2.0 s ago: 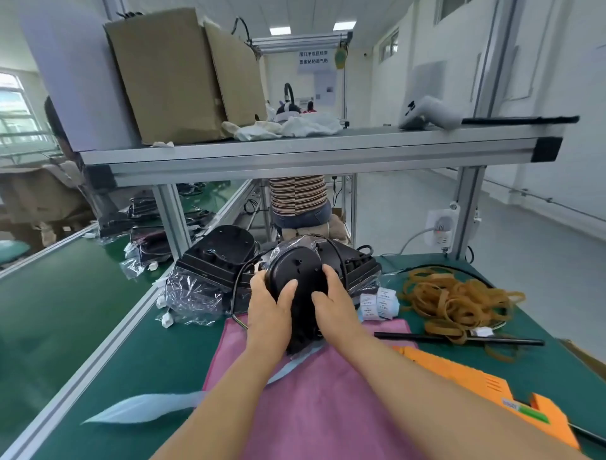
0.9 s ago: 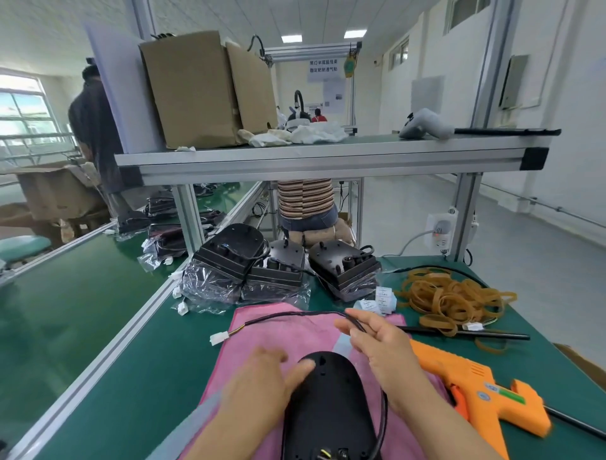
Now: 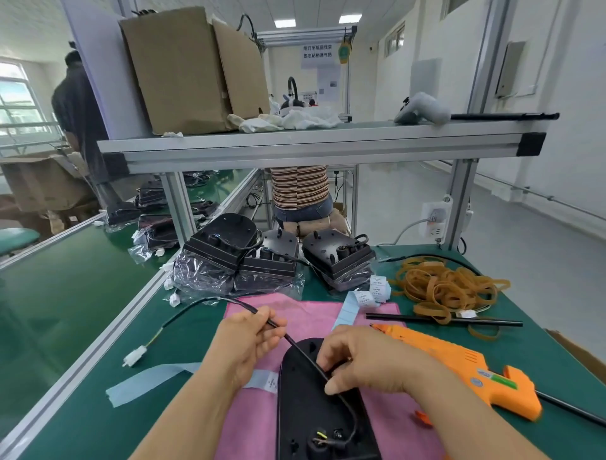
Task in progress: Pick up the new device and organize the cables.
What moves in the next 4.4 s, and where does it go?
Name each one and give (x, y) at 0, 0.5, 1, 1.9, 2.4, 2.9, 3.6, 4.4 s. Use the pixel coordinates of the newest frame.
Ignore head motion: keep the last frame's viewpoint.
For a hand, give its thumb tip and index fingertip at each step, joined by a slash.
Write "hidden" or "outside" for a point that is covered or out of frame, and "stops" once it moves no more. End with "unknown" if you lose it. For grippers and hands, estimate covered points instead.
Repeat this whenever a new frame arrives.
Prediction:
black and red tail light with cable: (322, 406) (316, 401) (316, 408) (321, 417) (333, 407) (350, 404) (343, 414) (324, 415)
left hand: (270, 309)/(279, 316) (307, 302)/(312, 307) (219, 324)/(232, 322) (296, 445)/(294, 449) unknown
right hand: (325, 391)/(317, 368) (326, 388)/(324, 356) (324, 387)/(315, 350) (311, 344)/(322, 354) (303, 337)/(322, 343) (300, 342)/(317, 341) (304, 338)/(317, 340) (349, 399)/(345, 397)

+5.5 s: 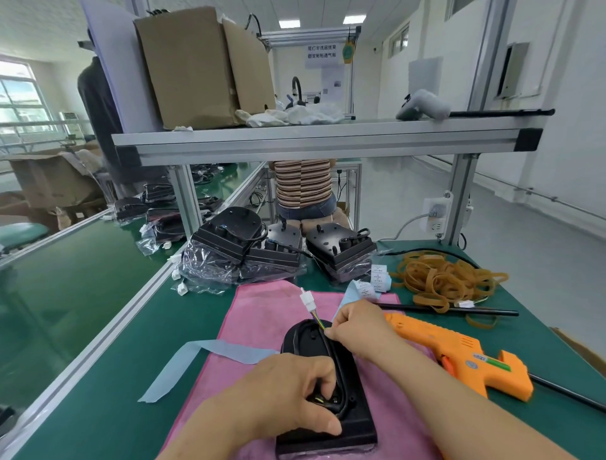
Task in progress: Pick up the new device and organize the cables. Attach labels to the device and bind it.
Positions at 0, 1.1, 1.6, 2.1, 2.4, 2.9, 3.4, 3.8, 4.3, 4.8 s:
light blue label strip: (355, 292) (355, 292) (339, 284) (342, 259) (344, 254) (369, 258) (360, 260) (362, 260) (348, 255) (339, 279)
left hand: (342, 427)/(325, 391) (285, 332)/(308, 320) (320, 330)/(318, 327) (304, 277)/(301, 280) (329, 282)/(325, 295) (290, 275)/(295, 283) (279, 280)/(284, 273) (339, 286)/(340, 290) (317, 275)/(314, 273) (287, 332)/(284, 337)
right hand: (324, 333)/(337, 335) (336, 320)/(340, 328) (340, 320)/(344, 316) (344, 273)/(349, 269) (326, 277)/(341, 276) (347, 281)/(353, 280) (349, 278)/(351, 279) (350, 285)/(344, 283) (332, 268)/(320, 277) (330, 314)/(326, 310)

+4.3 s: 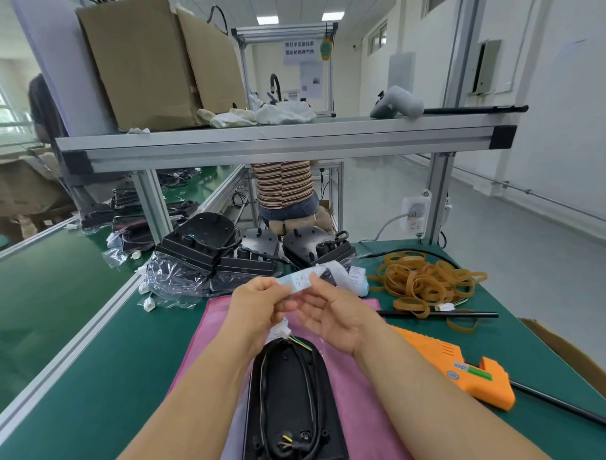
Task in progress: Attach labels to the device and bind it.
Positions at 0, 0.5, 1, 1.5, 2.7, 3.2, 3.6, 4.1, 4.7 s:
light blue label strip: (308, 278) (307, 300) (323, 290) (323, 261) (319, 281) (370, 283) (341, 287) stops
small white label sticker: hidden hidden hidden hidden hidden (294, 289) (297, 306) (296, 280) (281, 296)
left hand: (291, 287)/(288, 284) (261, 347)/(257, 354) (267, 301)/(283, 298) (282, 284)/(285, 269) (313, 286)/(317, 284) (285, 292)/(287, 287) (282, 297)/(297, 268) (281, 286)/(281, 290) (273, 304)/(272, 309)
right hand: (306, 278)/(293, 288) (306, 326)/(302, 322) (282, 309)/(254, 277) (342, 267)/(341, 266) (327, 283)/(316, 281) (403, 281)/(419, 271) (312, 288)/(302, 273) (293, 288)/(298, 277) (293, 296)/(295, 283)

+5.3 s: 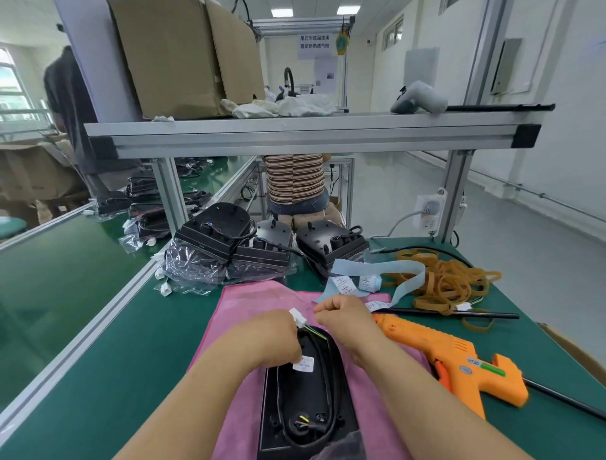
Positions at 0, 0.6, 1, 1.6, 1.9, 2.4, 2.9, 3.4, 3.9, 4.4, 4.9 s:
black and red tail light with cable: (308, 394) (308, 394) (308, 394) (308, 394) (308, 394) (308, 390) (312, 364) (312, 339) (321, 342) (320, 346) (319, 340)
small white label sticker: (304, 364) (301, 366) (302, 365) (302, 366) (302, 366) (302, 366) (308, 341) (306, 327) (317, 330) stops
tan rubber band: hidden hidden hidden hidden (263, 301) (252, 295) (218, 288) (261, 281) (298, 285) (295, 268) (333, 294)
left hand: (295, 353)/(290, 350) (307, 365)/(282, 329) (311, 363)/(288, 334) (325, 295)/(313, 302) (256, 275)/(266, 292) (247, 306)/(261, 279) (224, 271)/(246, 284) (284, 296)/(286, 250) (320, 313)/(317, 264) (321, 321)/(324, 274) (322, 311)/(331, 254)
right hand: (319, 318)/(312, 314) (377, 290)/(367, 286) (423, 285)/(421, 291) (309, 304)/(309, 300) (321, 315)/(345, 333) (307, 349)/(328, 337) (316, 322)/(314, 300) (313, 316)/(301, 273) (318, 311)/(308, 269) (283, 284)/(295, 259) (351, 263)/(339, 264)

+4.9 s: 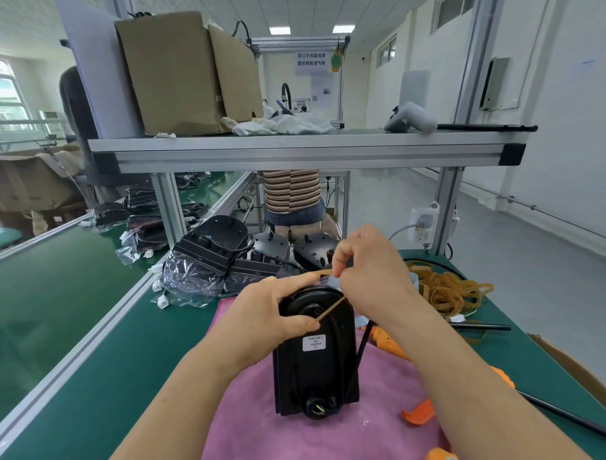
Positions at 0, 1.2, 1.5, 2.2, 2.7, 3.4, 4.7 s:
black and red tail light with cable: (316, 353) (318, 354) (317, 348) (316, 358) (316, 353) (307, 343) (294, 386)
tan rubber band: (329, 307) (318, 318) (316, 309) (301, 322) (307, 303) (302, 414) (304, 423)
left hand: (319, 324)/(328, 268) (291, 286)/(302, 280) (275, 277)/(300, 279) (290, 304)/(300, 308) (272, 312)/(280, 283) (304, 314)/(303, 305) (244, 288)/(258, 309)
right hand: (347, 276)/(335, 277) (352, 306)/(347, 299) (318, 287)/(311, 271) (323, 326)/(315, 289) (324, 308)/(310, 282) (353, 314)/(347, 316) (300, 306)/(299, 310)

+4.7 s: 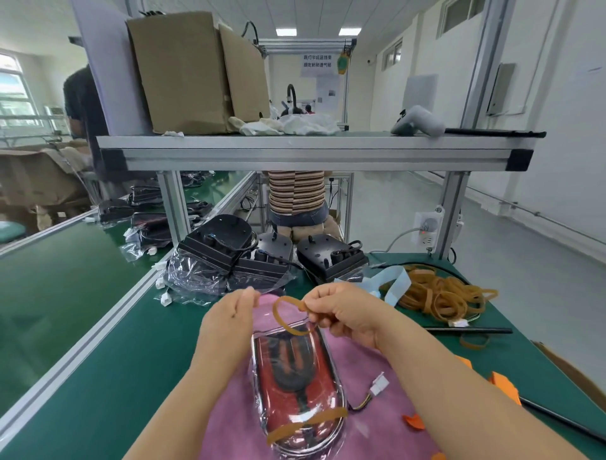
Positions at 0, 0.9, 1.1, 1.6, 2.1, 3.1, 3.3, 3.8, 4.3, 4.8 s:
black and red tail light with cable: (297, 387) (299, 384) (305, 366) (308, 337) (308, 340) (304, 345) (304, 351) (311, 348) (313, 345) (318, 344)
tan rubber band: (307, 424) (308, 428) (318, 429) (316, 396) (314, 398) (310, 400) (310, 404) (314, 406) (319, 405) (323, 401)
tan rubber band: (292, 315) (255, 296) (230, 288) (224, 290) (255, 295) (280, 306) (277, 286) (290, 310) (326, 303) (338, 317)
left hand: (249, 287)/(262, 309) (240, 299)/(258, 284) (225, 295)/(236, 272) (226, 272)/(249, 286) (275, 296)/(277, 276) (297, 322)/(303, 284) (294, 325)/(305, 292) (306, 327)/(314, 293) (306, 319)/(318, 275) (316, 319)/(322, 264)
right hand: (304, 306)/(304, 311) (296, 334)/(306, 340) (311, 319)/(314, 319) (321, 312)/(316, 296) (320, 312)/(316, 297) (266, 291)/(297, 277) (256, 308)/(289, 294) (278, 288)/(304, 286) (358, 264)/(342, 261) (370, 298)/(359, 315)

